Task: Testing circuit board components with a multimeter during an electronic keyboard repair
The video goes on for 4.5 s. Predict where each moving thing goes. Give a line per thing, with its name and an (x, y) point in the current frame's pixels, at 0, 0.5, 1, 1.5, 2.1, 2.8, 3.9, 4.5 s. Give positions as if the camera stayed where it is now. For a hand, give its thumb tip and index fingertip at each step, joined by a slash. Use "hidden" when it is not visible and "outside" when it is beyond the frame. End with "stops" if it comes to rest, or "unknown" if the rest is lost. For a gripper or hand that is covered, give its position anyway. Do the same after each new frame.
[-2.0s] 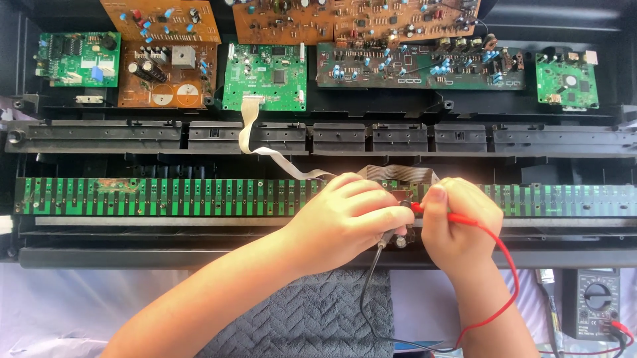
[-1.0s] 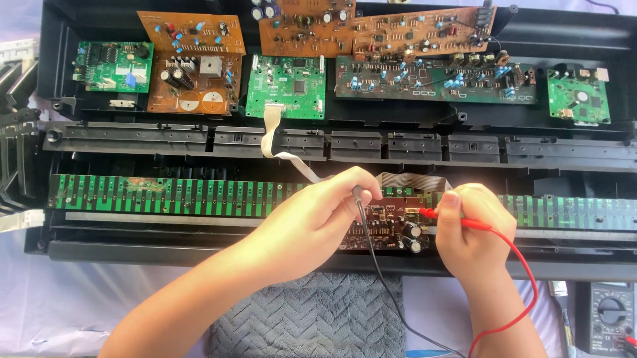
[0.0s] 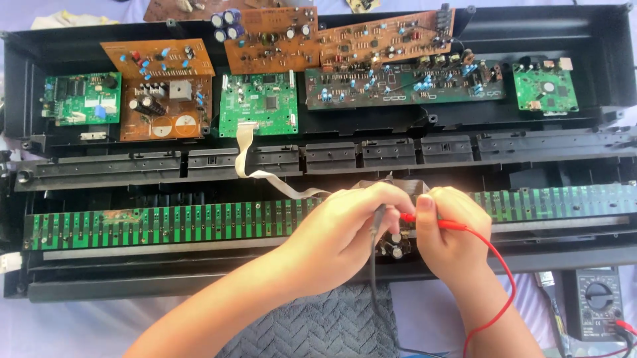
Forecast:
black multimeter probe: (377, 221) (371, 221) (375, 224) (394, 233) (394, 228) (400, 239) stops
left hand: (384, 225)/(408, 211) (394, 221)/(409, 201) (399, 227)/(406, 206) (399, 235)/(409, 214) (396, 232)/(410, 218) (400, 239)/(415, 224) (396, 239)/(413, 225) (393, 239)/(416, 221)

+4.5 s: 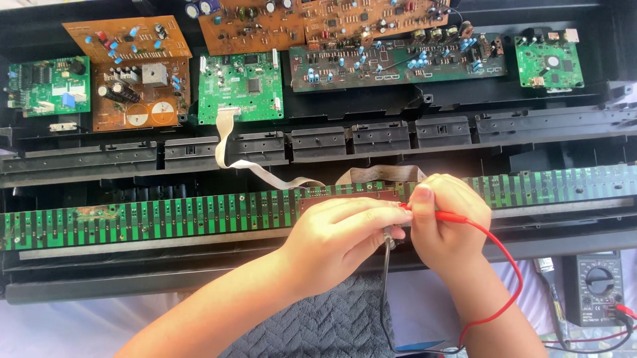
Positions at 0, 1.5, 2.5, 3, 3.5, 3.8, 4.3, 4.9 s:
right hand: (419, 190)/(414, 207) (434, 190)/(422, 208) (429, 188)/(421, 208) (426, 189)/(421, 209) (428, 185)/(426, 208) (423, 193)/(422, 214) (416, 188)/(416, 210) (437, 181)/(425, 201)

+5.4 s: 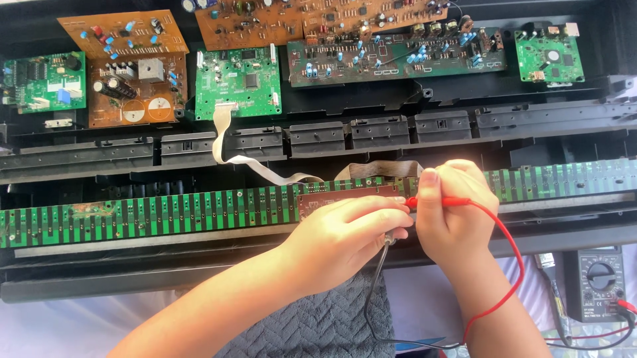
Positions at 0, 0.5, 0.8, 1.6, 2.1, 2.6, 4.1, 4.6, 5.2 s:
red multimeter probe: (436, 202) (443, 211) (438, 215) (428, 221) (431, 231) (422, 223) (453, 215) (452, 221) (439, 232)
black multimeter probe: (387, 239) (386, 243) (383, 240) (384, 223) (388, 224) (382, 217) (347, 237) stops
left hand: (390, 237)/(403, 219) (389, 244)/(403, 225) (394, 244)/(403, 224) (389, 225)/(394, 206) (387, 228)/(392, 206) (390, 224)/(389, 206) (366, 241)/(368, 234) stops
right hand: (429, 173)/(421, 197) (437, 183)/(429, 205) (428, 186)/(424, 210) (412, 196)/(416, 222) (410, 212)/(412, 229) (397, 206)/(404, 223) (450, 193)/(437, 218) (449, 200)/(438, 213) (419, 217)/(419, 224)

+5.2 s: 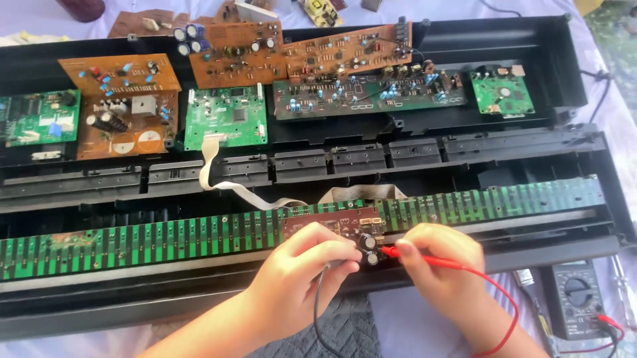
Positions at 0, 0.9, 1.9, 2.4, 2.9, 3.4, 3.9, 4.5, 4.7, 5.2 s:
red multimeter probe: (420, 259) (427, 273) (418, 279) (413, 280) (395, 296) (396, 297) (392, 294) stops
black multimeter probe: (334, 264) (334, 262) (337, 269) (336, 269) (336, 271) (335, 267) (328, 262) (326, 264) (329, 266) (328, 275)
left hand: (354, 266)/(357, 258) (353, 263)/(356, 255) (355, 268)/(358, 258) (356, 269)/(358, 260) (355, 272)/(354, 260) (353, 270)/(352, 256) (345, 264)/(343, 252) (344, 266)/(341, 253) (345, 267)/(345, 254) (347, 274)/(345, 258)
right hand: (401, 244)/(401, 251) (416, 254)/(413, 271) (402, 255)/(406, 274) (395, 257)/(399, 272) (364, 284)/(379, 284) (366, 284)/(380, 284) (369, 284)/(378, 283) (367, 297)/(378, 287) (358, 293)/(369, 284) (367, 286)/(376, 284)

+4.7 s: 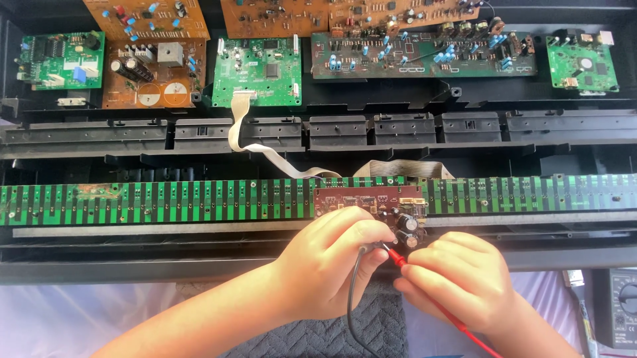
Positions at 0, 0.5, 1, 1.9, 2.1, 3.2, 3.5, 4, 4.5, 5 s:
black multimeter probe: (368, 248) (367, 257) (370, 242) (367, 239) (368, 238) (364, 242) (363, 241) (363, 241) (362, 240) (357, 238)
left hand: (386, 251)/(389, 237) (387, 259)/(390, 241) (386, 246)/(387, 234) (384, 245)/(390, 232) (383, 245)/(389, 232) (380, 249)/(383, 233) (379, 249)/(382, 233) (379, 248)/(382, 232) (378, 248)/(381, 232) (373, 245)/(380, 224)
right hand: (392, 278)/(407, 271) (403, 272)/(414, 272) (394, 279)/(408, 275) (391, 280)/(408, 278) (393, 282)/(409, 279) (396, 280)/(407, 278) (395, 285)/(406, 283) (394, 285)/(407, 281) (395, 282)/(407, 278) (383, 286)/(399, 275)

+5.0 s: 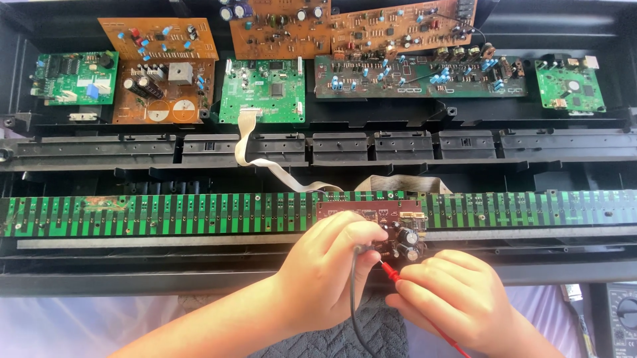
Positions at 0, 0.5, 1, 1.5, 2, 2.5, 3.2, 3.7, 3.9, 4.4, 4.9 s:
red multimeter probe: (416, 300) (417, 304) (417, 302) (418, 304) (415, 300) (411, 304) (388, 298) stops
black multimeter probe: (361, 249) (370, 261) (369, 261) (370, 260) (366, 250) (369, 252) (363, 241) (362, 238) stops
left hand: (377, 256)/(383, 235) (383, 266)/(392, 247) (385, 264)/(393, 247) (387, 265)/(393, 248) (383, 258)/(389, 240) (384, 260)/(388, 242) (377, 246)/(388, 232) (377, 245)/(387, 231) stops
right hand: (386, 297)/(401, 286) (384, 295)/(397, 287) (385, 294)/(398, 285) (386, 293)/(399, 284) (391, 297)/(401, 287) (388, 295)/(393, 282) (371, 299)/(369, 286) (371, 297)/(371, 285) (372, 304)/(374, 291) (372, 301)/(375, 289) (375, 298)/(377, 288)

